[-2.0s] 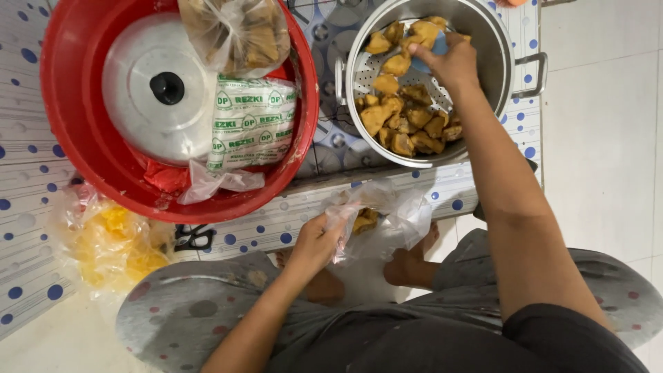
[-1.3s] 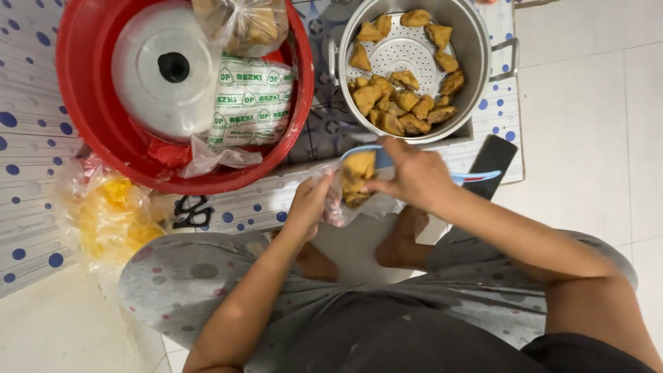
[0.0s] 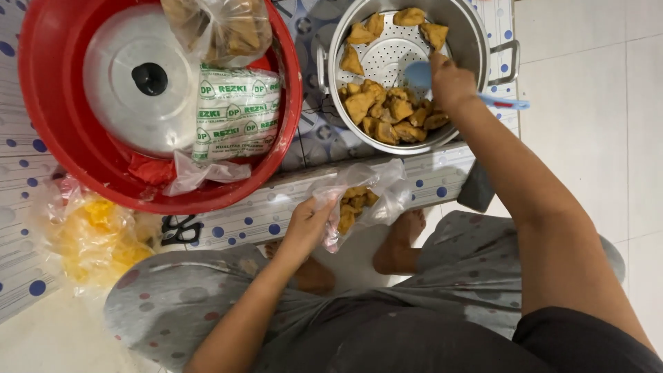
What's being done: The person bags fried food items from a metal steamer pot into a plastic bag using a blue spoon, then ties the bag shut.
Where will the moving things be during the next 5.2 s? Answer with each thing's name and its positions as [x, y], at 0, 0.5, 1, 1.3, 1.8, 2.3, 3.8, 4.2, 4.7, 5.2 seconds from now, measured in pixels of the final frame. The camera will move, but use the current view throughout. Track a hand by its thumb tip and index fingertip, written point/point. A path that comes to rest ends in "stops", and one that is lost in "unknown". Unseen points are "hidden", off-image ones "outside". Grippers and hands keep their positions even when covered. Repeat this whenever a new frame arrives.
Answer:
blue plastic spoon: [461, 91] [449, 94] [443, 101] [440, 102] [466, 95] [407, 200] [420, 180] [419, 97] [420, 94] [443, 42]
open clear plastic bag of fried food: [359, 203] [355, 201] [357, 199] [357, 201] [360, 207] [343, 216] [350, 208] [354, 203] [354, 199] [350, 192]
scoop of golden fried pieces: [400, 109] [400, 109] [395, 105] [391, 108] [429, 81] [361, 192] hidden hidden hidden hidden
left hand: [334, 196]/[332, 223] [329, 198]/[330, 213] [329, 199]/[333, 212] [333, 198]/[334, 213] [329, 194]/[330, 222] [322, 192]/[328, 211] [328, 193]/[330, 216] [321, 188]/[326, 222] [320, 186]/[320, 214] [319, 184]/[317, 212]
right hand: [440, 96]/[436, 69] [387, 101]/[410, 84] [392, 123]/[401, 91] [392, 128]/[401, 94] [423, 105]/[436, 76] [366, 219]/[372, 181] [367, 192]/[382, 157] [405, 105]/[391, 82] [405, 98]/[379, 69] [428, 45]/[413, 6]

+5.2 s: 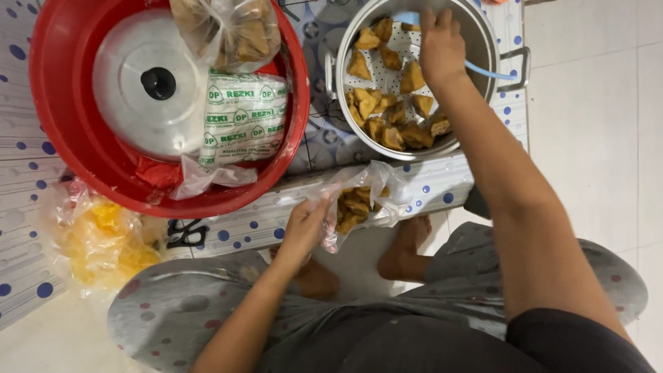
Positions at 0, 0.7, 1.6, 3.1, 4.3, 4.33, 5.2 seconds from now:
blue plastic spoon: [454, 52] [437, 43] [442, 20] [429, 78] [441, 90] [441, 89] [415, 111]
left hand: [327, 196]/[324, 223] [329, 196]/[338, 218] [332, 195]/[343, 185] [330, 197]/[342, 193] [338, 193]/[342, 212] [337, 194]/[341, 213] [335, 201]/[338, 220]
right hand: [438, 55]/[424, 16] [423, 41]/[411, 29] [420, 37]/[391, 2] [386, 85]/[383, 76] [408, 101]/[410, 104] [408, 102]/[412, 104] [351, 120]/[384, 96]

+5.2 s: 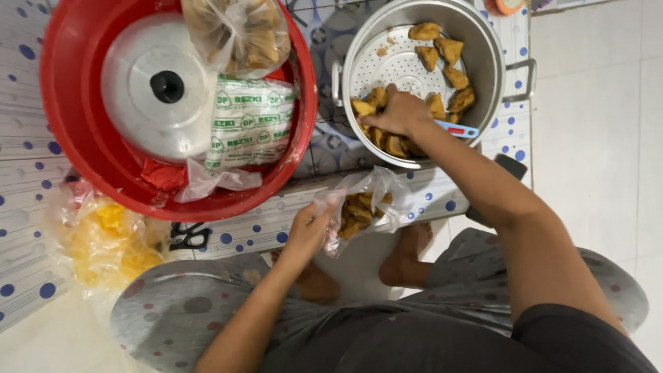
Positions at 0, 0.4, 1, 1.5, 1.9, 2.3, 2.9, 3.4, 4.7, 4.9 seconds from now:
blue plastic spoon: [420, 120] [429, 100] [427, 210] [432, 233] [507, 125] [461, 126] [422, 127] [410, 120] [432, 219] [450, 214]
open clear plastic bag of fried food: [363, 210] [364, 214] [358, 225] [363, 225] [369, 233] [369, 223] [369, 220] [367, 218] [354, 223] [363, 224]
scoop of golden fried pieces: [371, 104] [400, 84] [370, 207] hidden hidden hidden hidden hidden hidden hidden
left hand: [339, 208]/[341, 226] [337, 203]/[334, 232] [334, 201]/[337, 220] [334, 215]/[337, 230] [337, 220]/[336, 249] [334, 218]/[340, 218] [335, 218]/[340, 217] [333, 217]/[338, 217] [324, 205]/[328, 225] [329, 210]/[331, 229]
right hand: [356, 128]/[389, 104] [383, 97]/[412, 80] [360, 227]/[379, 185] [423, 231]/[404, 207] [483, 122]/[485, 103] [439, 122]/[440, 112] [364, 122]/[391, 110] [356, 117]/[380, 102] [407, 218]/[387, 192] [431, 216]/[414, 182]

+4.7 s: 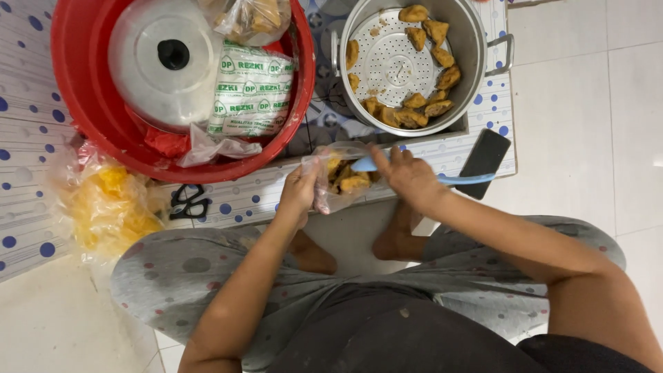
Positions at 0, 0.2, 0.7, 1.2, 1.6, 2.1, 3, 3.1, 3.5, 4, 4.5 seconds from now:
blue plastic spoon: [420, 174] [436, 166] [415, 79] [404, 78] [394, 85] [393, 89] [416, 177] [425, 182] [441, 189] [442, 133] [449, 111]
open clear plastic bag of fried food: [347, 177] [355, 180] [359, 174] [358, 168] [358, 167] [352, 171] [344, 174] [345, 175] [364, 184] [357, 183] [360, 178]
scoop of golden fried pieces: hidden hidden hidden [361, 78] [359, 71] [360, 64] hidden hidden hidden hidden hidden
left hand: [318, 160]/[322, 181] [323, 166]/[325, 186] [328, 161]/[320, 193] [324, 159]/[332, 177] [325, 155]/[334, 164] [323, 157]/[327, 157] [309, 159]/[316, 162] [311, 159]/[313, 157] [332, 167]/[338, 164] [331, 178]/[334, 175] [337, 162]/[341, 169]
right hand: [396, 176]/[377, 150] [419, 170]/[402, 138] [410, 77]/[408, 57] [379, 80]/[371, 72] [348, 93]/[368, 67] [355, 73]/[374, 70] [387, 177]/[379, 147] [399, 177]/[403, 152] [429, 177]/[430, 159] [419, 127]/[416, 121] [434, 102]/[437, 80]

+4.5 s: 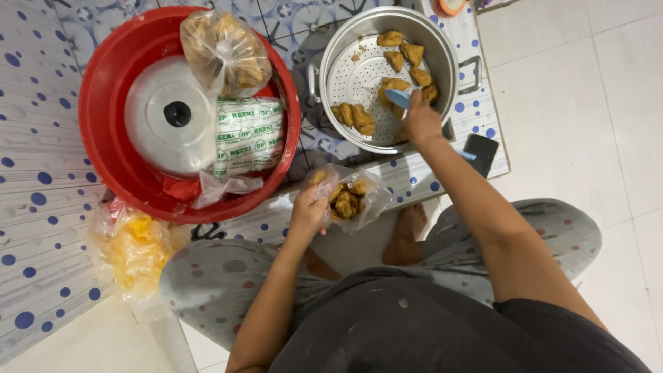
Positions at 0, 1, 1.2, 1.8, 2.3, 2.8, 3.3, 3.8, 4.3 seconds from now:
blue plastic spoon: [428, 124] [403, 127] [407, 116] [395, 204] [402, 166] [426, 124] [383, 120] stops
scoop of golden fried pieces: hidden [359, 119] [372, 104] [341, 194] hidden hidden hidden hidden hidden
left hand: [327, 188]/[332, 193] [326, 188]/[329, 185] [320, 186]/[325, 188] [305, 186]/[312, 184] [308, 187]/[314, 184] [314, 186]/[318, 185] [313, 183]/[319, 179] stops
right hand: [412, 118]/[412, 98] [353, 137]/[372, 122] [362, 126]/[381, 116] [345, 217]/[357, 183] [391, 169]/[382, 153] [402, 119]/[413, 106] [355, 119]/[359, 110] [350, 127]/[359, 108] [354, 135]/[361, 119]

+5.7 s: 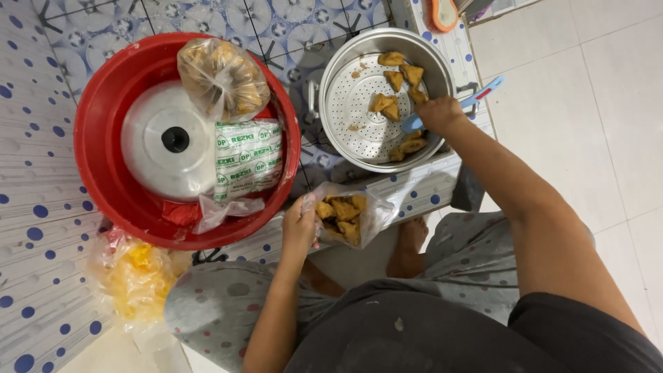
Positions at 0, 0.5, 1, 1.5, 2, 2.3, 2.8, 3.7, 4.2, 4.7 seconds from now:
blue plastic spoon: [453, 106] [446, 112] [441, 126] [437, 129] [436, 121] [437, 129] [449, 140] [355, 219] [414, 143] [422, 104]
right hand: [433, 113]/[432, 122] [423, 124]/[417, 122] [403, 146]/[409, 125] [406, 163]/[403, 133] [406, 155]/[404, 132] [412, 158]/[404, 137] [406, 145]/[424, 128] [344, 235]/[338, 198] [403, 152]/[399, 132] [413, 96]/[411, 80]

